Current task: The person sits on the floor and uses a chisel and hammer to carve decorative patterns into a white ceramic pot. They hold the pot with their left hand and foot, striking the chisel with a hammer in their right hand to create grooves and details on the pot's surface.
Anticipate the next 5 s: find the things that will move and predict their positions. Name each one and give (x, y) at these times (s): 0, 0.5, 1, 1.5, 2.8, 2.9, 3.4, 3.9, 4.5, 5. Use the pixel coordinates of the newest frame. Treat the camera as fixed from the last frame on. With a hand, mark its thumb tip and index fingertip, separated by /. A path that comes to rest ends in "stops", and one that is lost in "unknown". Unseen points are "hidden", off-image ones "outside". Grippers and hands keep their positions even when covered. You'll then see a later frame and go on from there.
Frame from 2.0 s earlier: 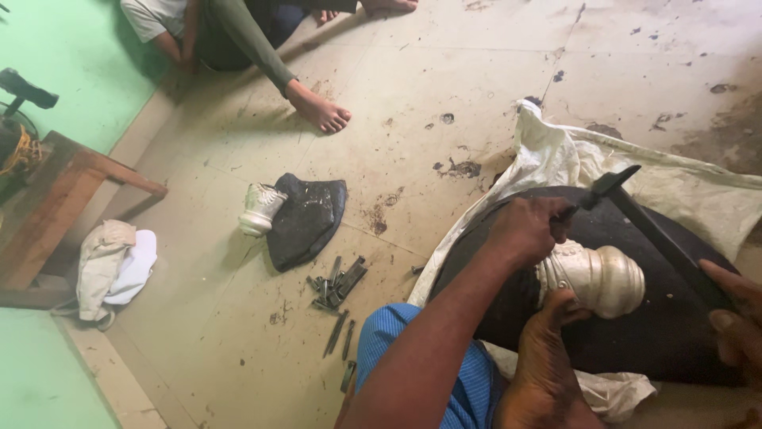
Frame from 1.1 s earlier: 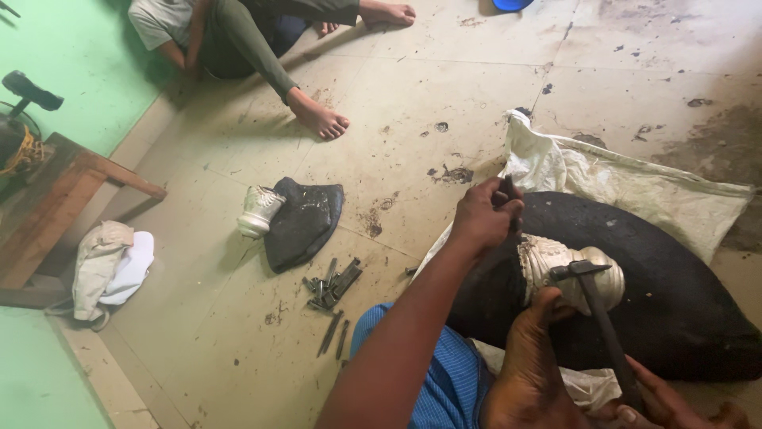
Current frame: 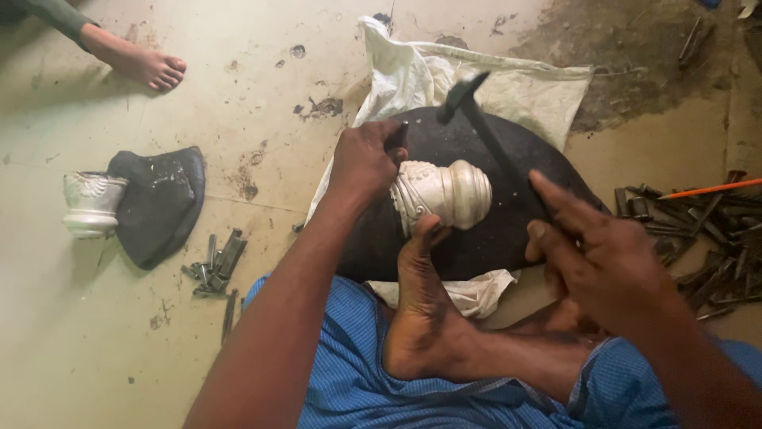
dark-handled metal hammer: (502, 161) (519, 111) (583, 124) (504, 126) (505, 161) (602, 156) (489, 182) (611, 183) (612, 191) (503, 201)
slim dark chisel: (396, 137) (405, 140) (407, 147) (407, 148) (411, 158) (412, 158) (413, 164) (417, 168) (420, 175) (419, 181)
left hand: (403, 152)/(401, 135) (406, 157)/(402, 145) (413, 159)/(408, 138) (410, 162)/(410, 139) (411, 172)/(413, 155) (416, 172)/(415, 153) (412, 180)/(418, 160) (407, 185)/(419, 164) (411, 188)/(424, 167) (422, 204)/(424, 178)
right hand: (537, 233)/(542, 179) (555, 180)/(547, 123) (570, 196)/(565, 142) (579, 212)/(577, 219) (540, 246)/(546, 194) (573, 229)/(596, 176) (541, 268)/(541, 219) (575, 262)/(599, 211) (581, 279)/(606, 233) (539, 299)/(549, 255)

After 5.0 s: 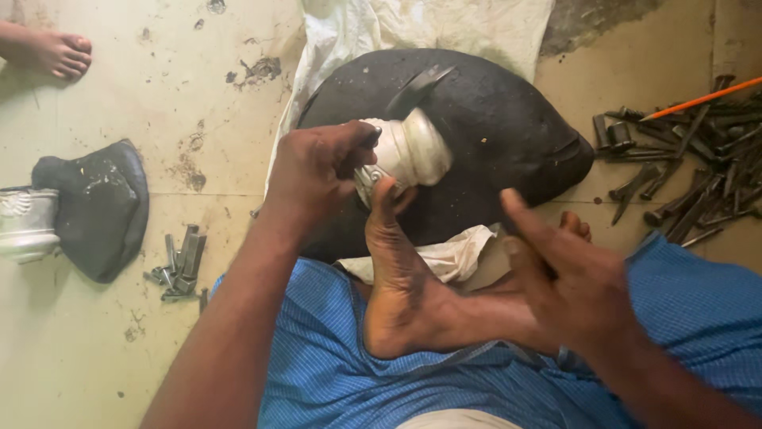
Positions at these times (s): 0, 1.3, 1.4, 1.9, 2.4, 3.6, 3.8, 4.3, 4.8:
dark-handled metal hammer: (464, 149) (458, 172) (554, 171) (460, 187) (585, 210) (476, 234) (564, 233) (543, 181) (460, 54)
slim dark chisel: (369, 139) (378, 152) (379, 152) (383, 157) (383, 163) (365, 148) (361, 145) (311, 107) (322, 83)
left hand: (377, 166)/(374, 134) (376, 174)/(381, 146) (375, 172)/(379, 147) (380, 173)/(382, 156) (378, 176)/(384, 156) (392, 184)/(388, 178) (357, 151)/(360, 137) (321, 106)/(324, 108) (336, 90)/(335, 94)
right hand: (515, 251)/(521, 203) (511, 269)/(515, 224) (535, 270)/(557, 227) (513, 275)/(509, 239) (539, 287)/(554, 250) (514, 295)/(525, 257) (537, 304)/(561, 263) (514, 258)/(532, 248) (442, 125)/(447, 116)

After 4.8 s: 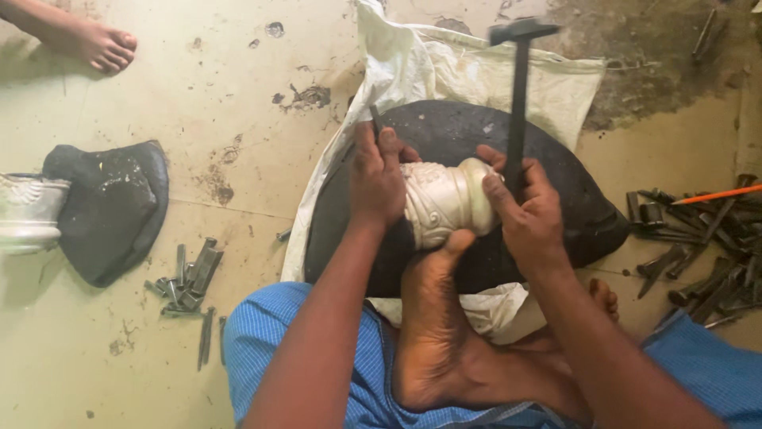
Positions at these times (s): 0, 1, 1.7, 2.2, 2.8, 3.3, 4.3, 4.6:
dark-handled metal hammer: (518, 119) (357, 122) (477, 110) (463, 115) (561, 288) (541, 297) (558, 318) (558, 318)
white carved pot: (448, 200) (415, 200) (420, 208) (414, 216) (420, 211) (416, 213) (429, 219) (429, 219)
slim dark chisel: (376, 122) hidden (346, 174) (354, 204) (361, 183) (359, 203) hidden hidden
left hand: (390, 131)/(385, 133) (356, 219)/(354, 220) (355, 183)/(353, 185) (362, 212)/(360, 212) (362, 194)/(374, 193) (363, 211)/(370, 206) (416, 235)/(414, 219) (406, 225)/(401, 211)
right hand: (489, 180)/(495, 172) (388, 179)/(391, 136) (463, 174)/(474, 154) (456, 176)/(464, 154) (581, 359)/(570, 332) (550, 331)/(550, 295) outside outside

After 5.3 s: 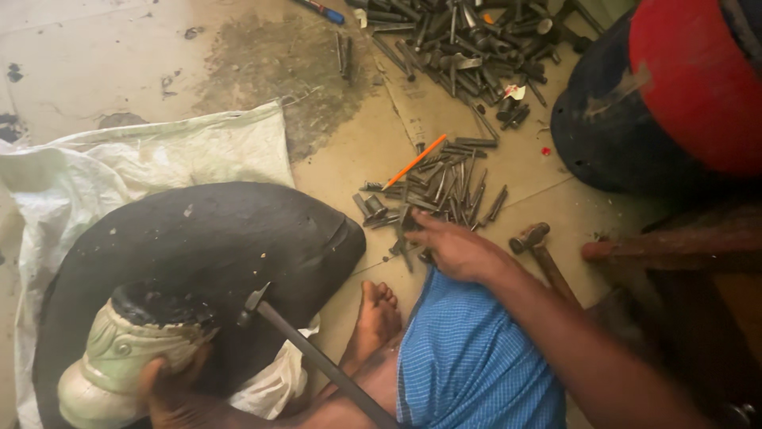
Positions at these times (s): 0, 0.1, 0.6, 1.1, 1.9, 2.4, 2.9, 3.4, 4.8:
dark-handled metal hammer: (316, 360) (316, 360) (316, 360) (316, 360) (316, 360) (316, 360) (309, 335) (283, 295) hidden
steel chisel with shiny head: hidden hidden hidden hidden outside outside outside (121, 266) (121, 284)
left hand: (113, 345)/(109, 328) (111, 342)/(106, 326) (95, 348)/(85, 332) (114, 420)/(103, 424) outside outside (31, 344)/(4, 322) (138, 269)/(114, 245) (139, 283)/(45, 263)
right hand: (441, 251)/(404, 231) (440, 234)/(412, 215) (511, 199)/(507, 194) (269, 355)/(268, 344) (287, 302)/(286, 285) (396, 282)/(392, 259) (368, 318)/(361, 291) (395, 296)/(376, 236) (248, 274)/(240, 252)

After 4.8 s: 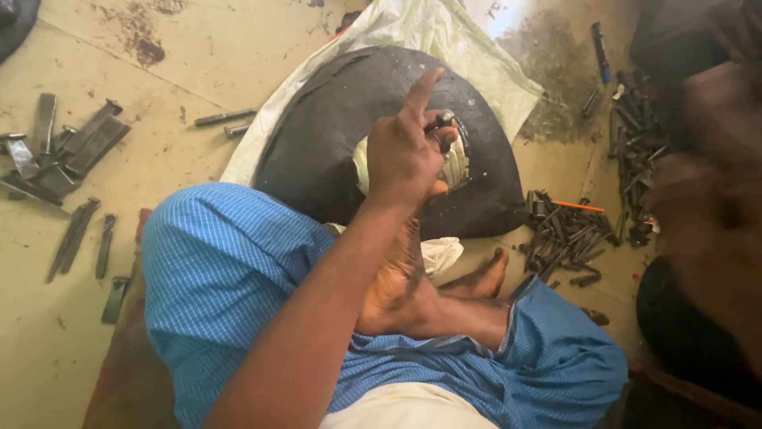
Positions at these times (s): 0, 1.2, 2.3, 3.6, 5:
dark-handled metal hammer: hidden (563, 127) hidden (638, 176) (673, 189)
steel chisel with shiny head: (443, 123) (438, 127) (448, 125) (457, 126) (467, 133)
left hand: (438, 130)/(439, 70) (431, 135)/(429, 75) (450, 131)/(461, 72) (452, 133)/(473, 87) (453, 132)/(493, 100)
right hand: (606, 204)/(594, 185) (607, 211)/(608, 158) (613, 223)/(623, 187) (588, 252)/(593, 220) (572, 280)/(588, 254)

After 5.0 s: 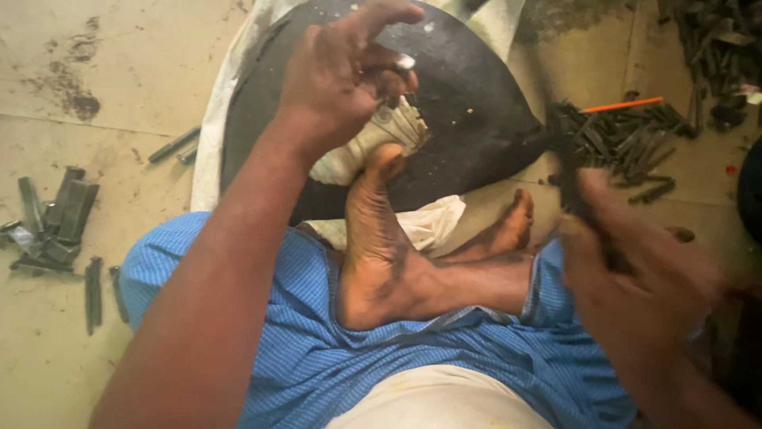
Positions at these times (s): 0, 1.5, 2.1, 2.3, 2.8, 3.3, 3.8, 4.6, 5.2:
dark-handled metal hammer: (550, 113) (642, 254) (517, 103) (564, 139) (587, 128) (493, 135) (628, 170) (486, 180) (483, 181)
steel chisel with shiny head: (404, 72) (401, 68) (401, 76) (404, 79) (405, 83) (406, 86) (407, 89) (413, 98) (416, 100)
left hand: (392, 76)/(419, 17) (394, 84)/(403, 64) (385, 89)/(404, 71) (385, 88)/(409, 73) (388, 90)/(410, 72) (389, 96)/(409, 76) (394, 99)/(411, 84) (401, 105)/(417, 84) (404, 109)/(416, 93)
right hand: (575, 222)/(591, 184) (601, 213)/(643, 158) (531, 209)/(544, 163) (546, 217)/(562, 171) (545, 212)/(557, 191) (496, 241)/(517, 181) (548, 237)/(590, 200) (496, 255)/(510, 217) (488, 256)/(507, 220)

